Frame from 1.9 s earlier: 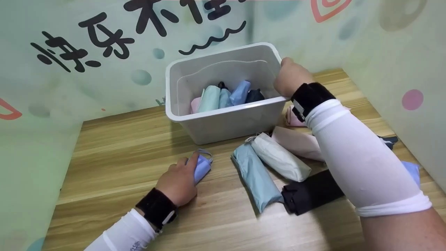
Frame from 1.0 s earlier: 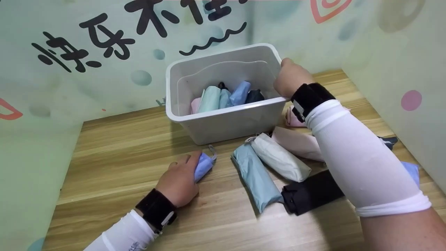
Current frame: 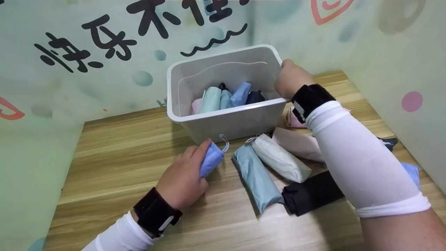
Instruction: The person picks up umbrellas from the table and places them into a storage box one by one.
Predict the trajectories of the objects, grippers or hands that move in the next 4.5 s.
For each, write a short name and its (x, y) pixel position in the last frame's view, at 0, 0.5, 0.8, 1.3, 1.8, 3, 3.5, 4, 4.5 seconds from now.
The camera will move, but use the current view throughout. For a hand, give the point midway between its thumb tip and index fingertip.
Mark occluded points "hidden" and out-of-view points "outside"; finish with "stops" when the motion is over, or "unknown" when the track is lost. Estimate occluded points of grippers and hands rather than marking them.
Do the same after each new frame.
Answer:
periwinkle blue folded umbrella: (208, 162) (208, 152) (208, 145) (203, 133) (197, 117) (188, 77) (183, 74) (186, 78) (194, 81)
left hand: (204, 154) (204, 144) (204, 136) (200, 122) (194, 103) (177, 55) (172, 54) (179, 62) (189, 67)

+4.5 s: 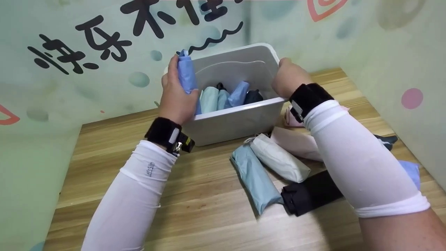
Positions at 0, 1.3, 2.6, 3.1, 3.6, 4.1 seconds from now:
periwinkle blue folded umbrella: (189, 81) (195, 82) (217, 95) stops
left hand: (185, 66) (191, 71) (193, 77) (197, 79) (202, 78) (222, 99)

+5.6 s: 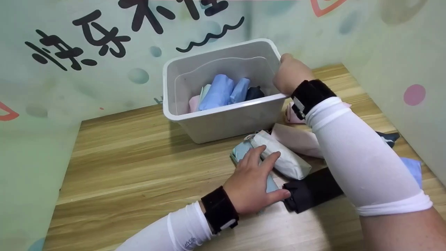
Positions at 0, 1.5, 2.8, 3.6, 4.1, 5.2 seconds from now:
light teal folded umbrella: (263, 176) (257, 170) (225, 158) (231, 144) (230, 133) (182, 63)
left hand: (283, 166) (268, 180) (228, 161) (231, 148) (229, 138) (182, 57)

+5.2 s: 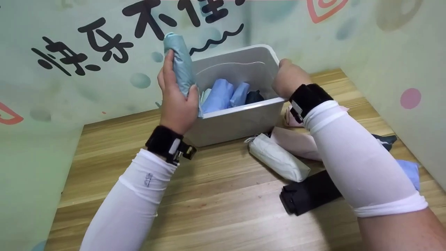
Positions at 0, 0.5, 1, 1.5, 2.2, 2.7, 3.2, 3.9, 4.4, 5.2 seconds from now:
light teal folded umbrella: (183, 71) (192, 78) (193, 82) (195, 84) (193, 102) stops
left hand: (183, 63) (192, 69) (195, 74) (193, 78) (194, 81) (199, 84) (206, 83) (253, 119) (298, 166) (314, 194)

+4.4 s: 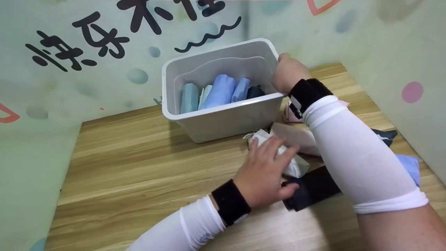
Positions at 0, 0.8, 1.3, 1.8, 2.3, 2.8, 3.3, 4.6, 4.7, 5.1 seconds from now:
black folded umbrella: (316, 187) (316, 187) (318, 188) (318, 187) (317, 188) (310, 202) (261, 202) (235, 172) (236, 172) (235, 163)
left hand: (296, 160) (312, 189) (314, 192) (312, 186) (309, 182) (295, 185) (255, 177) (232, 164) (230, 164) (228, 158)

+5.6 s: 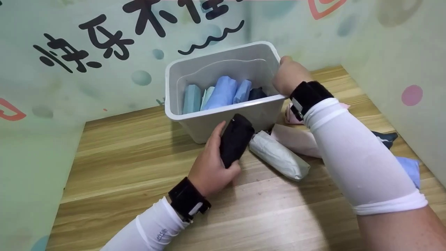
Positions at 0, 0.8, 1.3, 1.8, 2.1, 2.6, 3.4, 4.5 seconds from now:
black folded umbrella: (233, 143) (223, 142) (221, 145) (207, 110) (198, 82) (193, 68) (201, 86) (203, 97)
left hand: (230, 137) (220, 116) (219, 112) (200, 70) (187, 41) (178, 29) (194, 62) (168, 81)

